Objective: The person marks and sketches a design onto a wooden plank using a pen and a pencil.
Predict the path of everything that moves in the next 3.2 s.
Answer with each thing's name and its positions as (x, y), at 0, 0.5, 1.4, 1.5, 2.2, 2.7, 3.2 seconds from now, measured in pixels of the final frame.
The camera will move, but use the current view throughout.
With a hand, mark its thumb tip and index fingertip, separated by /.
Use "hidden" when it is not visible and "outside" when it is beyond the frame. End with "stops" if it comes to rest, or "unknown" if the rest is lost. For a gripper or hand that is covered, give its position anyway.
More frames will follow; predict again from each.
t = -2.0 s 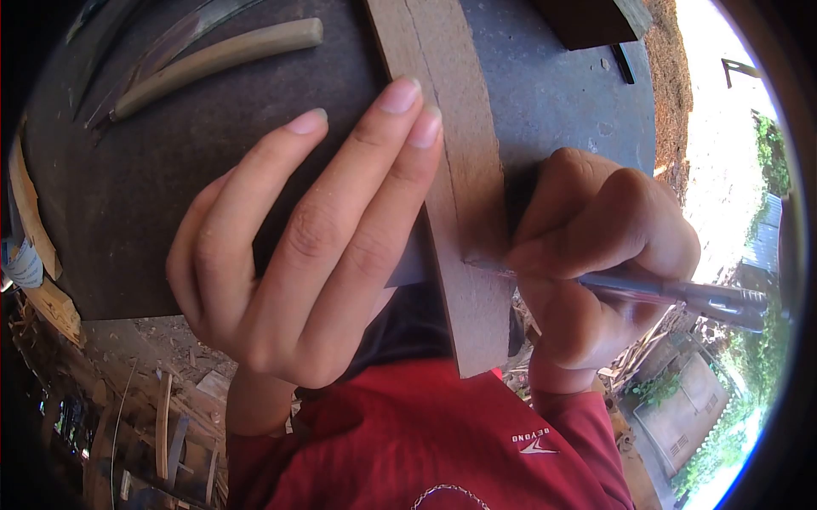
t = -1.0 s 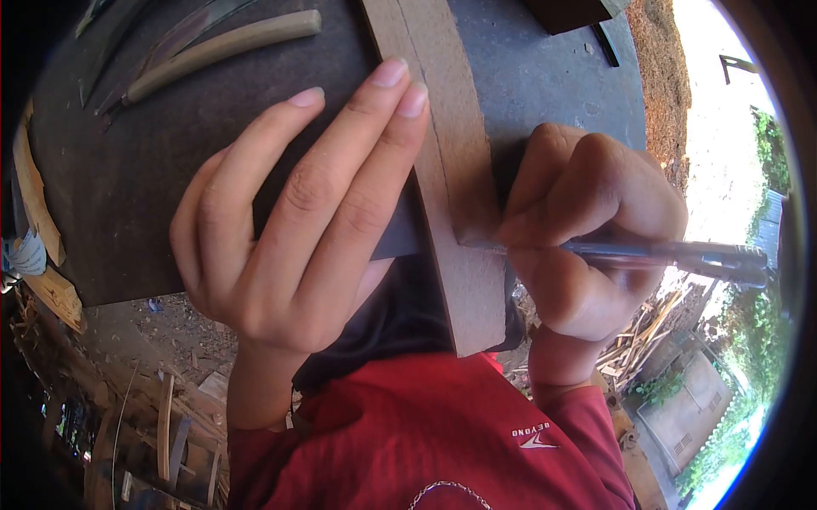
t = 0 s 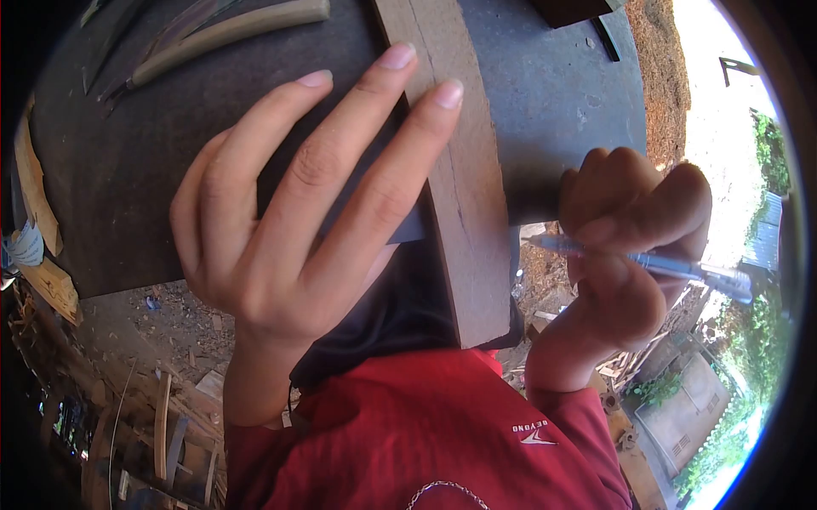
clear ballpoint pen: (645, 263) (606, 297) (606, 308) (606, 309) (606, 313) (607, 319) (584, 340)
left hand: (347, 201)/(403, 91) (350, 200)/(421, 100) (352, 201)/(417, 98) (353, 200)/(420, 99) (356, 200)/(419, 101) (358, 205)/(420, 101) (357, 203)/(411, 96)
right hand: (584, 268)/(603, 232) (520, 287)/(547, 269) (522, 296)/(544, 286) (521, 297)/(545, 285) (513, 306)/(547, 301) (512, 313)/(549, 310) (503, 302)/(536, 305)

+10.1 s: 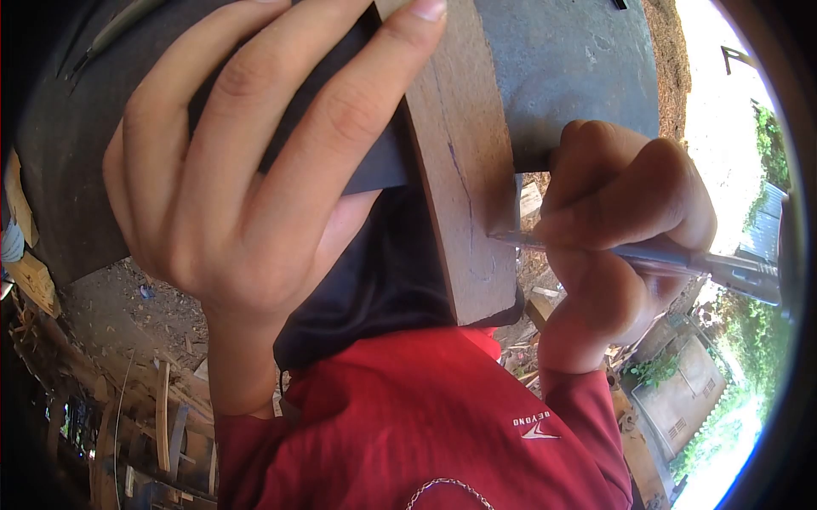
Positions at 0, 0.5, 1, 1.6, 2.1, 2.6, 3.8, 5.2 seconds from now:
clear ballpoint pen: (641, 256) (643, 253) (641, 248) (646, 237) (645, 229) (643, 221) (649, 156) (651, 176)
right hand: (562, 257)/(571, 233) (567, 249)/(576, 230) (560, 247)/(574, 216) (562, 235)/(579, 199) (564, 225)/(580, 192) (574, 210)/(584, 180) (574, 151)/(587, 119) (574, 183)/(582, 153)

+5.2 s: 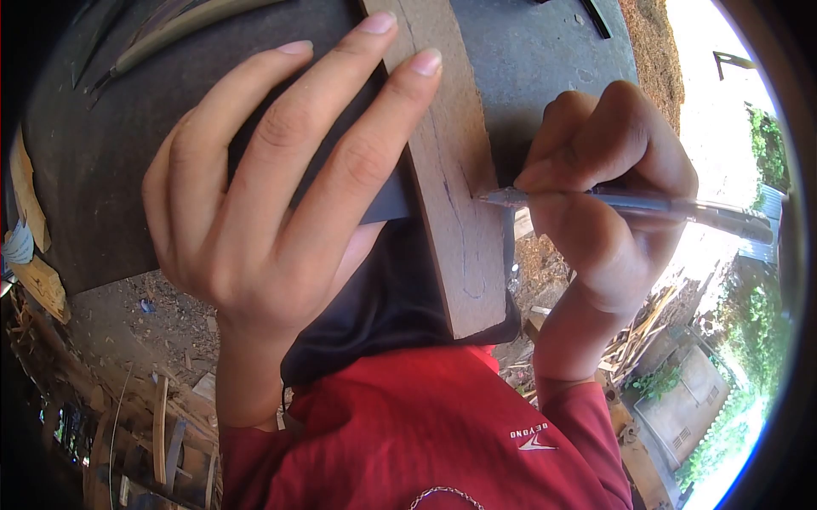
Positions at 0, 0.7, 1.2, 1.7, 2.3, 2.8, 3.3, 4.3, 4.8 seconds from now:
clear ballpoint pen: (628, 204) (633, 142) (627, 145) (630, 133) (627, 118) (619, 117) (616, 107) (643, 68) (597, 54)
flat wooden plank with sketch: (451, 115) (446, 94) (445, 86) (455, 83) (456, 85) (449, 86) (452, 85) (462, 81) (442, 82)
left hand: (348, 200)/(390, 65) (340, 177)/(381, 56) (355, 170)/(375, 50) (363, 168)/(387, 46) (362, 171)/(390, 47) (351, 170)/(387, 48) (356, 176)/(388, 50) (353, 152)/(403, 43) (365, 148)/(384, 53)
right hand: (558, 215)/(566, 186) (547, 170)/(561, 124) (540, 169)/(553, 140) (540, 160)/(558, 132) (532, 142)/(551, 111) (525, 133)/(542, 99) (524, 117)/(534, 88) (565, 61)/(582, 55) (506, 56)/(527, 39)

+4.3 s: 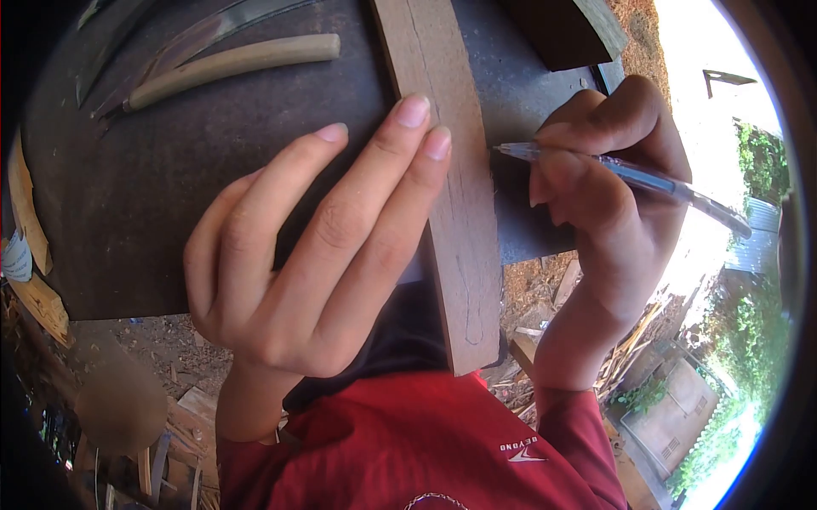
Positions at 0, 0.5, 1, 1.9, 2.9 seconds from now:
clear ballpoint pen: (628, 173) (589, 163) (594, 183) (608, 193) (605, 190)
flat wooden plank with sketch: (463, 176) (446, 178) (448, 180) (447, 178) (446, 188)
left hand: (363, 234)/(414, 137) (374, 233)/(395, 144) (378, 236)/(395, 146) (373, 239)/(390, 144) (382, 240)/(394, 141)
right hand: (558, 168)/(574, 153) (506, 159)/(527, 138) (517, 179)/(528, 155) (535, 216)/(551, 180) (518, 214)/(529, 172)

